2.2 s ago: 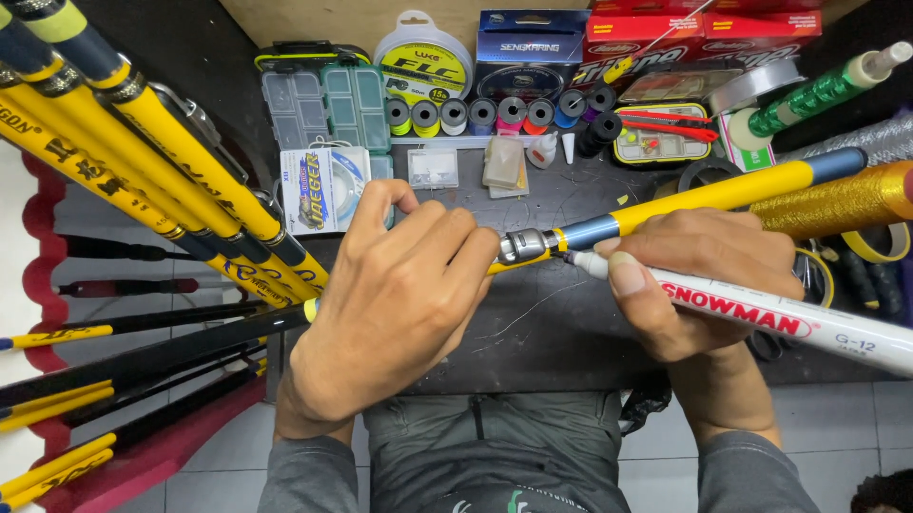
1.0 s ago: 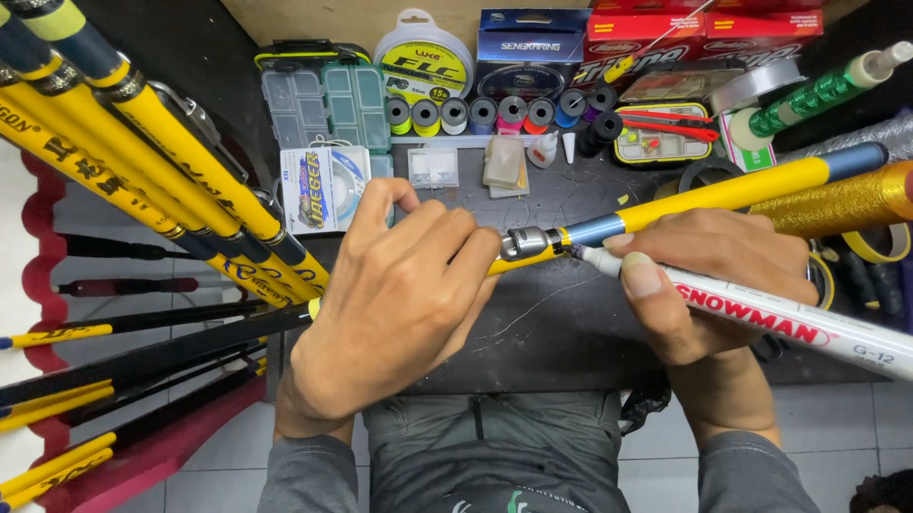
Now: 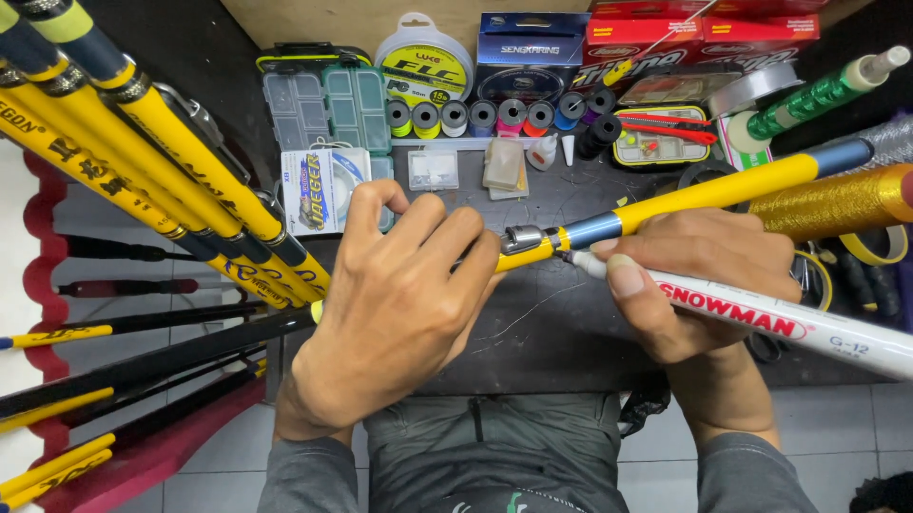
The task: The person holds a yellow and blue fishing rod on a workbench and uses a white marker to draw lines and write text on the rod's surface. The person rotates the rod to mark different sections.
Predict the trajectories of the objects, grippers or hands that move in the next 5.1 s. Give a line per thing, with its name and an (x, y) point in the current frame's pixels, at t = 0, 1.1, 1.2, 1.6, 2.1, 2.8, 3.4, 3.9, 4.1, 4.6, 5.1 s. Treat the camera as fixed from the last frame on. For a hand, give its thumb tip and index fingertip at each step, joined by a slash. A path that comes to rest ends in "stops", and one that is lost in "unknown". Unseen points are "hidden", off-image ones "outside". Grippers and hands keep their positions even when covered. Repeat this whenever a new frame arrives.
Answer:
left hand: (501, 241)/(468, 263) (494, 235)/(465, 265) (497, 233)/(468, 263) (496, 235)/(466, 262) (498, 236)/(466, 262) (510, 247)/(470, 261) (515, 255)/(470, 253) stops

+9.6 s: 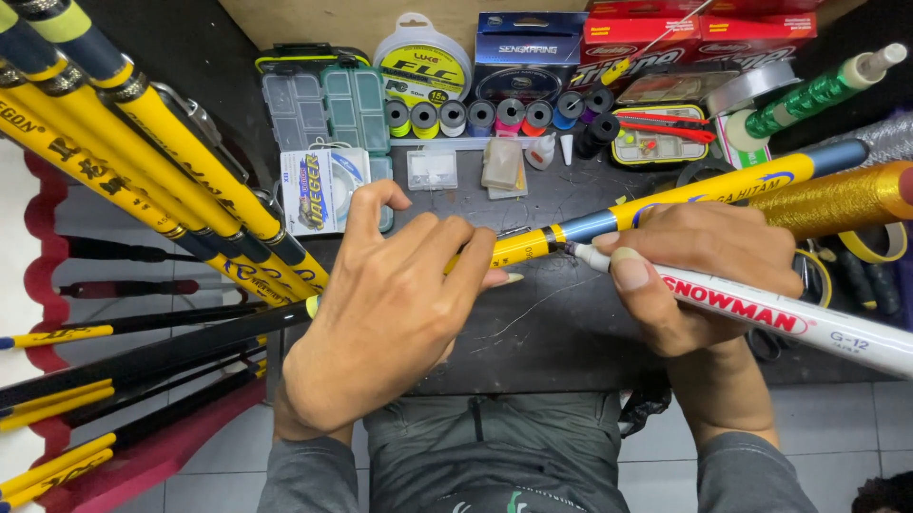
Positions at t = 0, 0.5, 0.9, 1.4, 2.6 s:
left hand: (514, 255)/(469, 261) (516, 255)/(472, 261) (520, 258)/(472, 264) (501, 274)/(484, 258) (508, 257)/(485, 259)

